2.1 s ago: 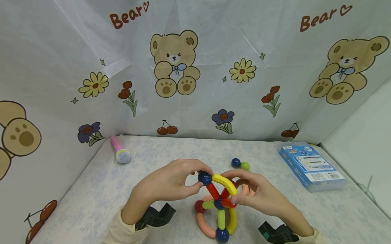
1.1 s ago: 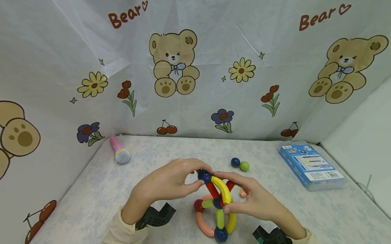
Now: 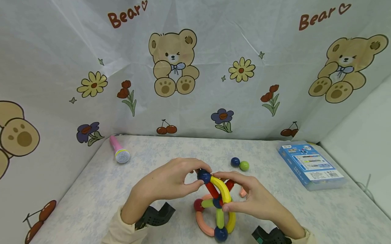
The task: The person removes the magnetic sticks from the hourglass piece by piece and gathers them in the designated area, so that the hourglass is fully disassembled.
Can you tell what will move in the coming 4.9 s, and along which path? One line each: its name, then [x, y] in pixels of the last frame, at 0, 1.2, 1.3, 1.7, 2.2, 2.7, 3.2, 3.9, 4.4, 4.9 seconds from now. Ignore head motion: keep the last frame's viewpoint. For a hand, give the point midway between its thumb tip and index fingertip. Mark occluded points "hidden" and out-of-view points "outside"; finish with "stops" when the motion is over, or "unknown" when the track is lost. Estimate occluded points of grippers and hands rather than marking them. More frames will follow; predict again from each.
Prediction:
yellow curved magnetic stick: [222, 188] [223, 188] [223, 188] [223, 188] [223, 188] [222, 189] [222, 190] [226, 172] [240, 164] [260, 173]

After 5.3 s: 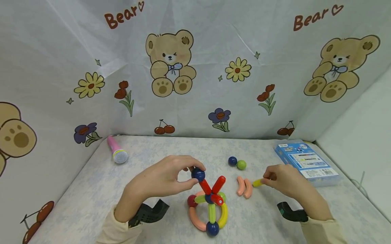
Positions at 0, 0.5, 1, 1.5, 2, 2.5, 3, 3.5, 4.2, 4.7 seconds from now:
yellow curved magnetic stick: [258, 183] [257, 193] [255, 193] [251, 188] hidden hidden hidden hidden hidden hidden
dark blue magnetic ball: [199, 175] [199, 175] [198, 175] [199, 175] [201, 174] [206, 175] [206, 174] [208, 173] [213, 183] [211, 178]
red magnetic stick: [205, 187] [205, 187] [205, 187] [205, 187] [206, 187] [209, 187] [210, 188] [210, 187] [210, 195] [210, 191]
red magnetic stick: [219, 185] [219, 185] [219, 185] [219, 185] [219, 187] [215, 195] [225, 192] [216, 193] stops
right hand: [266, 183] [260, 189] [256, 189] [251, 179] [225, 185] [217, 189] [222, 194] [221, 195] [218, 190] [217, 187]

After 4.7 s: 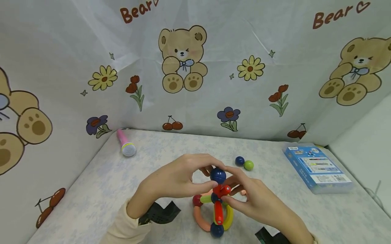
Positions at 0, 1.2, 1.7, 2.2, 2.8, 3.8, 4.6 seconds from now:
dark blue magnetic ball: [218, 176] [220, 182] [221, 182] [219, 186] [223, 186] [217, 180] [212, 178]
red magnetic stick: [217, 190] [216, 194] [214, 197] [209, 202] hidden hidden [214, 190]
left hand: [224, 181] [225, 184] [227, 182] [226, 185] [228, 192] [219, 185] [216, 181]

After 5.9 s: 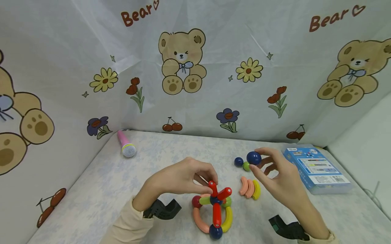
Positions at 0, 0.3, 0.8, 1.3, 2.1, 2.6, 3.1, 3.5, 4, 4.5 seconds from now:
dark blue magnetic ball: [254, 158] [260, 160] [261, 169] stops
red magnetic stick: [217, 216] [217, 216] [219, 215] [219, 208] [222, 195] [245, 205] [241, 216] stops
red magnetic stick: [213, 189] [212, 189] [214, 191] [208, 186] [205, 181] [203, 181] [203, 181] [203, 181] [209, 189] [230, 190]
red magnetic stick: [224, 194] [224, 194] [229, 195] [222, 186] [213, 174] stops
magnetic hourglass frame with ring base: [213, 213] [213, 213] [214, 213] [209, 209] [205, 200] [203, 199] [203, 199] [203, 199] [206, 203] [207, 202]
left hand: [216, 191] [216, 193] [222, 201] [217, 197] [209, 191] [207, 190] [207, 190] [208, 191] [212, 193] [211, 193]
right hand: [257, 161] [263, 160] [265, 170] [264, 162] [221, 200] [244, 205] [241, 216] [227, 199] [214, 194] [233, 190]

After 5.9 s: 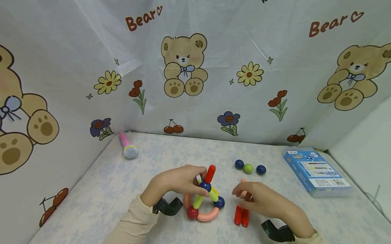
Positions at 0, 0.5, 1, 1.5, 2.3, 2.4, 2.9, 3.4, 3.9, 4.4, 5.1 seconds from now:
red magnetic stick: [238, 216] [238, 216] [238, 216] [238, 216] [238, 216] [238, 216] [228, 210] stops
red magnetic stick: [246, 218] [246, 218] [246, 218] [246, 218] [246, 218] [246, 218] [234, 215] [236, 213] [234, 216] [234, 216] hidden
red magnetic stick: [210, 174] [213, 181] [214, 195] [223, 195] [248, 222] [247, 221] [238, 223] [240, 219] [240, 222] stops
right hand: [237, 202] [220, 187] [217, 195] [225, 197] [247, 213] [247, 213] [227, 217] [234, 210] [231, 205] [222, 207] [217, 204]

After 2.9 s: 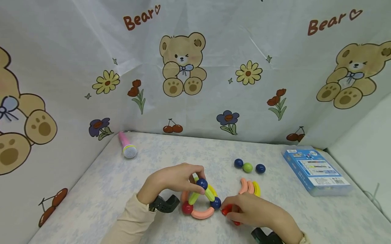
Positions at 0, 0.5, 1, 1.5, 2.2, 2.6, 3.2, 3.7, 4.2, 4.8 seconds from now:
magnetic hourglass frame with ring base: [200, 199] [200, 199] [203, 199] [202, 200] [202, 200] [202, 201] [204, 205] [204, 210] stops
left hand: [206, 190] [206, 190] [207, 191] [207, 190] [207, 192] [208, 192] [209, 201] stops
right hand: [227, 216] [233, 209] [230, 204] [222, 206] [217, 204] [210, 195] [208, 198] stops

